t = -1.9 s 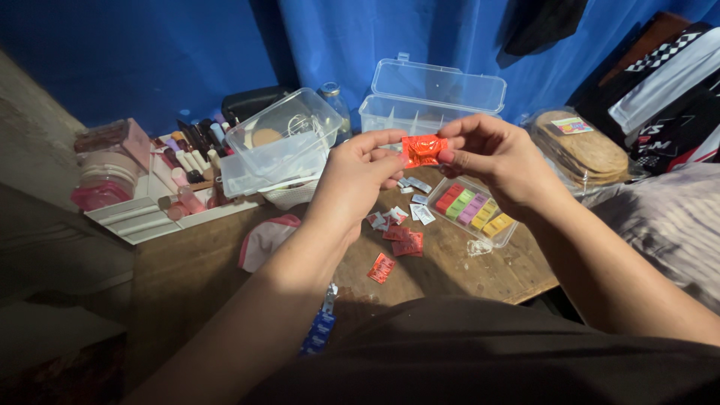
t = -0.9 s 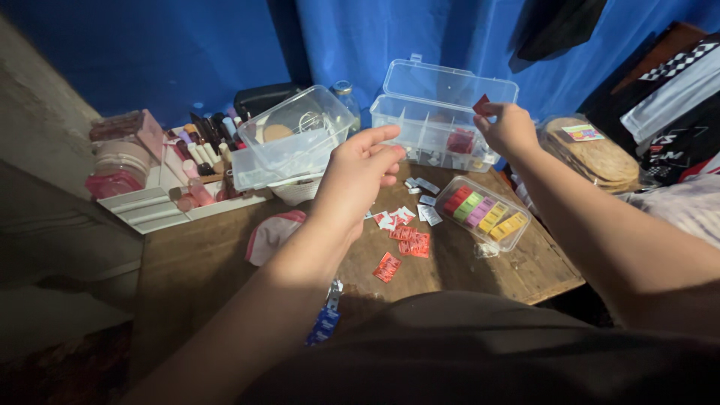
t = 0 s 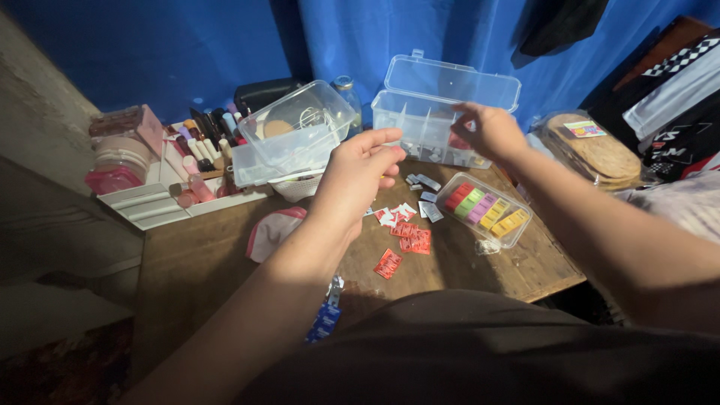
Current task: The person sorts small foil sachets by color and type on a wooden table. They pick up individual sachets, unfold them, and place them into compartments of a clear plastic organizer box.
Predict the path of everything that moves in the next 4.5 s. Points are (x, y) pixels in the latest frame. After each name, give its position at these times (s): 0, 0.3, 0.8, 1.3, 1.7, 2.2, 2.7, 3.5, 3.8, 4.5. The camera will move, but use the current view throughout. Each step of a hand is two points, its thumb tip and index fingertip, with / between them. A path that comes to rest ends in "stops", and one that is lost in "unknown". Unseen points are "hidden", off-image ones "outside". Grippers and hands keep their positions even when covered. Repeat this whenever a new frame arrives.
red foil sachet: (403, 230) (403, 230) (401, 229) (434, 186) (448, 168) (444, 168) (439, 162) (439, 157) (437, 157) (480, 119)
left hand: (400, 151)/(401, 134) (398, 153)/(402, 137) (395, 156)/(400, 143) (415, 174)/(411, 159) (421, 170)/(422, 173) (418, 168)/(420, 172) (417, 160)/(421, 166) (421, 160)/(424, 170) (421, 159)/(424, 168) (401, 151)/(405, 143)
right hand: (455, 131)/(455, 108) (419, 238)/(405, 209) (409, 236)/(417, 225) (440, 194)/(435, 193) (444, 178)/(437, 176) (442, 177)/(434, 176) (449, 169)/(440, 163) (446, 178)/(435, 162) (447, 179)/(437, 164) (491, 128)/(496, 121)

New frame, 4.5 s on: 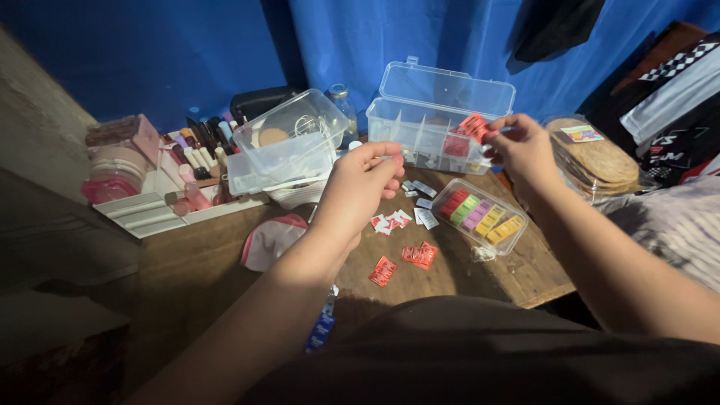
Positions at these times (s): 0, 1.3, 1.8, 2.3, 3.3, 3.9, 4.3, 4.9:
red foil sachet: (476, 127) (460, 135) hidden hidden hidden hidden hidden hidden
red foil sachet: (412, 255) (412, 255) (412, 255) (416, 240) (423, 174) (420, 176) (423, 172) (434, 185)
left hand: (399, 159)/(403, 151) (395, 159)/(402, 154) (394, 161)/(401, 160) (396, 171)/(403, 167) (418, 184)/(415, 199) (415, 183)/(410, 195) (422, 183)/(415, 198) (433, 198)/(427, 207)
right hand: (488, 135)/(492, 129) (472, 129)/(461, 125) (421, 246)/(415, 233) (425, 246)/(428, 242) (439, 186)/(429, 181) (438, 179)/(427, 184) (443, 177)/(432, 179) (444, 171)/(433, 171)

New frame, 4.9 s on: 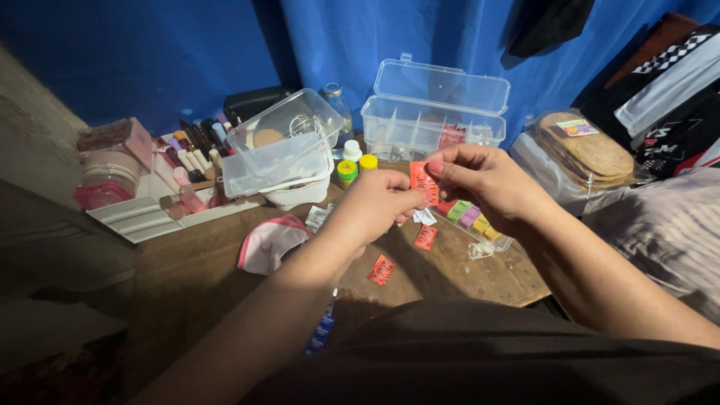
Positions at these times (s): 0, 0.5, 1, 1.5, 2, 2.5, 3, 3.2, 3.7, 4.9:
red foil sachet: (424, 182) (424, 179) (416, 167) (453, 142) (471, 117) hidden hidden hidden hidden hidden
red foil sachet: (425, 236) (425, 236) (425, 236) (425, 236) (425, 236) (425, 236) (422, 234) (423, 239) (409, 191) (417, 186)
left hand: (427, 195)/(422, 204) (420, 190)/(420, 197) (413, 177)/(410, 179) (403, 169)/(401, 162) (397, 170)/(399, 165) (393, 171)/(397, 168) (392, 173)/(399, 171) (393, 174)/(399, 174) (401, 187)/(402, 183) (407, 185)/(409, 189)
right hand: (438, 167)/(427, 167) (440, 166)/(431, 166) (433, 184)/(423, 182) (469, 151)/(464, 145) (476, 117)/(472, 115) (464, 141)/(455, 135) (425, 243)/(433, 226) (430, 247)/(435, 237) (424, 189)/(421, 181) (426, 182)/(419, 156)

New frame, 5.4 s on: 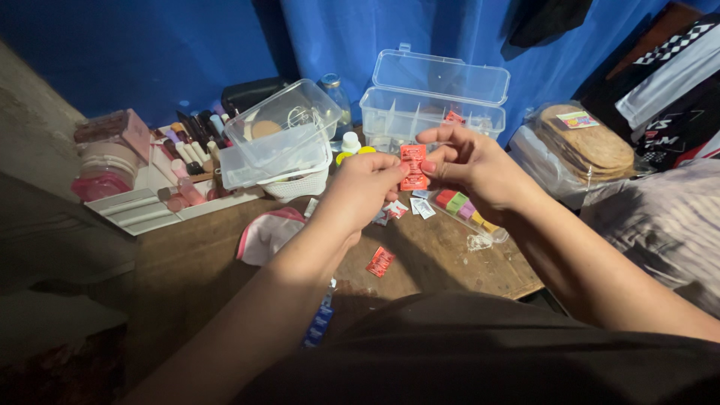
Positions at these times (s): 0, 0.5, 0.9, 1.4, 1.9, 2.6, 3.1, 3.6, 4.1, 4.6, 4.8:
red foil sachet: (414, 166) (416, 166) (414, 168) (453, 143) (467, 104) hidden hidden hidden hidden hidden hidden
red foil sachet: (380, 261) (380, 261) (380, 261) (380, 261) (380, 261) (380, 261) (389, 254) (412, 176) (419, 166) (415, 153) (415, 146)
left hand: (407, 167)/(408, 181) (425, 185)/(425, 181) (400, 161)/(405, 161) (393, 169)/(399, 163) (392, 167)/(398, 161) (387, 165)/(394, 160) (385, 171)/(393, 166) (400, 182)/(402, 182) (409, 179)/(410, 185) (402, 169)/(404, 175) (410, 163)/(409, 175)
right hand: (431, 169)/(423, 141) (434, 156)/(428, 152) (434, 174)/(424, 159) (471, 149)/(466, 143) (467, 117)/(463, 110) (399, 243)/(385, 224) (398, 257)/(397, 247) (426, 176)/(417, 163) (433, 163)/(426, 143) (425, 173)/(417, 148) (431, 160)/(432, 133)

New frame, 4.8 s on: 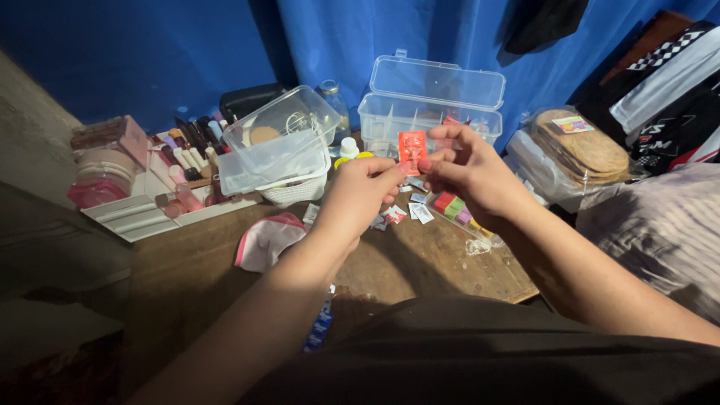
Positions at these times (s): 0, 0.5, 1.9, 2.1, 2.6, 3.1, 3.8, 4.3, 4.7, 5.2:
red foil sachet: (412, 152) (433, 146) (397, 155) (404, 155) (406, 156) (408, 158) (443, 139) (457, 124) (450, 125) (450, 123)
left hand: (407, 169)/(407, 180) (394, 170)/(397, 161) (396, 162)/(405, 172) (397, 158)/(405, 169) (400, 158)/(406, 154) (390, 154)/(407, 151) (391, 159)/(385, 142) (387, 160)/(388, 146) (380, 164)/(384, 151) (379, 168)/(384, 156)
right hand: (428, 165)/(428, 139) (447, 159)/(443, 150) (416, 180)/(411, 152) (418, 172)/(420, 140) (422, 169)/(417, 147) (433, 162)/(421, 141) (464, 143)/(462, 141) (470, 122)/(466, 114) (468, 123)/(467, 118) (461, 118)/(459, 111)

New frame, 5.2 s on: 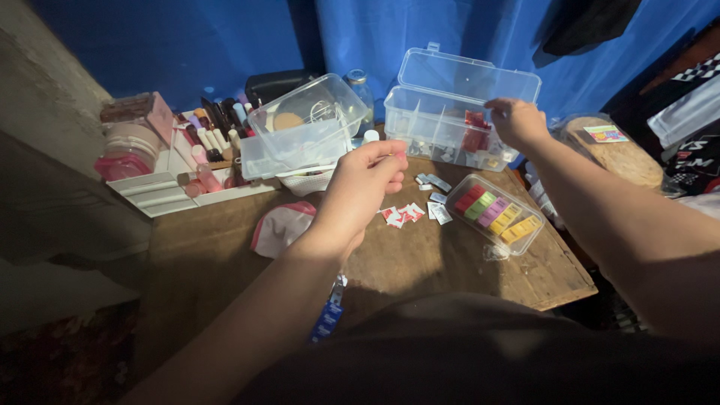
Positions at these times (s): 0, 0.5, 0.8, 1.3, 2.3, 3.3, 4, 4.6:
white and red sachet: (403, 216) (403, 216) (403, 216) (403, 216) (415, 186) (478, 158) (464, 152) (470, 156)
left hand: (401, 161)/(406, 149) (401, 157)/(408, 148) (395, 154)/(400, 146) (379, 155)/(387, 150) (388, 165)/(391, 159) (449, 154)/(458, 161) (447, 158)/(441, 159) (446, 157)/(441, 164)
right hand: (486, 116)/(484, 109) (468, 125)/(476, 132) (485, 130)/(481, 126) (430, 225)/(424, 203) (424, 189)/(421, 192) (482, 149)/(472, 151) (472, 151)/(463, 148) (478, 155)/(464, 158)

